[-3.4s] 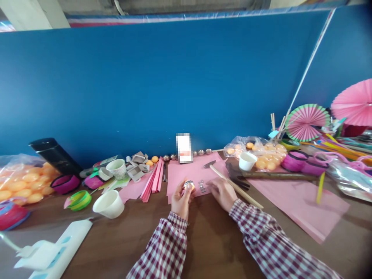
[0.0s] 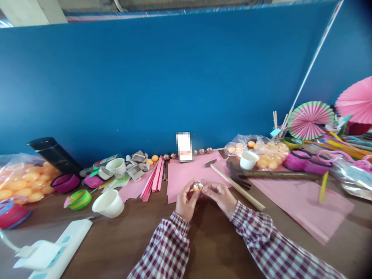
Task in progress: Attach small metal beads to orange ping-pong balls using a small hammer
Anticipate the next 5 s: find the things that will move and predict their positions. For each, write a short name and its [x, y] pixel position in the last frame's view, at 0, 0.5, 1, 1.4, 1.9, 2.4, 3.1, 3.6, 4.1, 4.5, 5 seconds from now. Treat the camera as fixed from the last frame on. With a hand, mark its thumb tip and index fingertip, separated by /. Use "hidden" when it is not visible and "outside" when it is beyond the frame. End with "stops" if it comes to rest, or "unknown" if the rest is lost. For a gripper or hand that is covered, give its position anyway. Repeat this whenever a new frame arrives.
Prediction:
orange ping-pong ball with metal beads: [197, 186] [197, 187] [198, 187] [199, 187] [199, 188] [199, 188] [197, 188] [198, 188] [193, 186] [189, 186] [186, 187]
left hand: [200, 191]/[196, 178] [199, 191]/[196, 179] [201, 191]/[198, 179] [201, 191]/[198, 180] [202, 192]/[200, 179] [202, 193]/[200, 181] [199, 190]/[197, 182] [195, 187]/[197, 182] [195, 188]/[192, 180] [190, 186]/[189, 179] [194, 189]/[187, 180]
right hand: [205, 190]/[203, 194] [204, 190]/[202, 192] [205, 191]/[205, 195] [205, 191]/[203, 183] [206, 192]/[201, 185] [205, 191]/[202, 186] [203, 193]/[200, 183] [203, 192]/[201, 183] [210, 184]/[208, 177] [222, 182]/[220, 177] [231, 180]/[225, 177]

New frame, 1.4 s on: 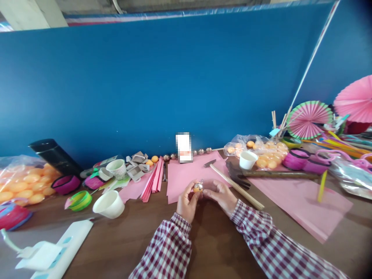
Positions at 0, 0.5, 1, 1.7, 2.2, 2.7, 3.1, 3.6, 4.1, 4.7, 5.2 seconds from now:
orange ping-pong ball with metal beads: [198, 188] [199, 188] [199, 188] [197, 188] [198, 188] [193, 186] [189, 186] [186, 187] [186, 191] [179, 192] [177, 191]
small wooden-handled hammer: [231, 182] [231, 182] [231, 182] [231, 182] [231, 182] [231, 182] [229, 180] [231, 181] [229, 181] [217, 200] [217, 198]
left hand: [200, 191]/[198, 180] [201, 192]/[199, 180] [202, 193]/[199, 181] [198, 190]/[197, 182] [194, 187]/[197, 182] [195, 188]/[192, 180] [190, 186]/[189, 179] [194, 189]/[187, 181] [192, 194]/[184, 184] [184, 193]/[179, 185] [182, 193]/[178, 185]
right hand: [205, 191]/[203, 183] [205, 192]/[201, 185] [205, 191]/[201, 186] [202, 193]/[200, 183] [202, 192]/[200, 183] [210, 184]/[207, 177] [222, 182]/[220, 177] [231, 180]/[224, 177] [233, 181]/[225, 176] [218, 200]/[211, 186] [219, 200]/[214, 184]

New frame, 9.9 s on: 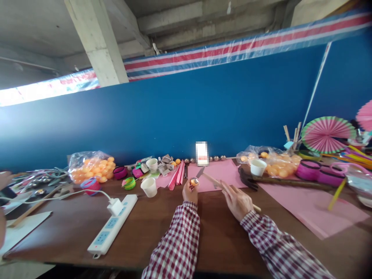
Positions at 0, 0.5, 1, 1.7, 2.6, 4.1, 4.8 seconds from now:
orange ping-pong ball with metal beads: [194, 183] [195, 184] [195, 184] [195, 184] [196, 184] [200, 192] [192, 184]
small wooden-handled hammer: [224, 188] [225, 188] [225, 189] [224, 188] [233, 182] [239, 187] [236, 183]
left hand: [199, 184]/[195, 178] [199, 186]/[195, 179] [200, 185]/[195, 179] [200, 187]/[195, 179] [202, 186]/[196, 181] [205, 193]/[201, 184] [198, 186]/[193, 178]
right hand: [226, 192]/[222, 181] [226, 191]/[223, 180] [226, 192]/[222, 181] [225, 192]/[221, 181] [236, 186]/[235, 180] [239, 189]/[239, 185] [237, 184]/[235, 179]

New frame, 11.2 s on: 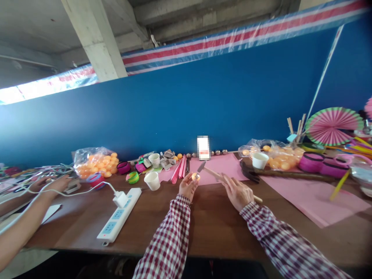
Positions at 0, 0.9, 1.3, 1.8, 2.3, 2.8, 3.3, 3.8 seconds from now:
small wooden-handled hammer: [226, 182] [227, 182] [238, 176] [235, 172] [234, 172] [238, 175] stops
left hand: [197, 179]/[193, 173] [194, 177]/[191, 172] [201, 180]/[196, 175] [206, 179]/[201, 175] [208, 178]/[203, 172] stops
right hand: [225, 183]/[223, 173] [226, 183]/[224, 173] [235, 177]/[234, 172] [238, 172]/[235, 172] [235, 172]/[230, 170] [220, 173]/[215, 173] [219, 173]/[220, 175] [220, 173]/[221, 176]

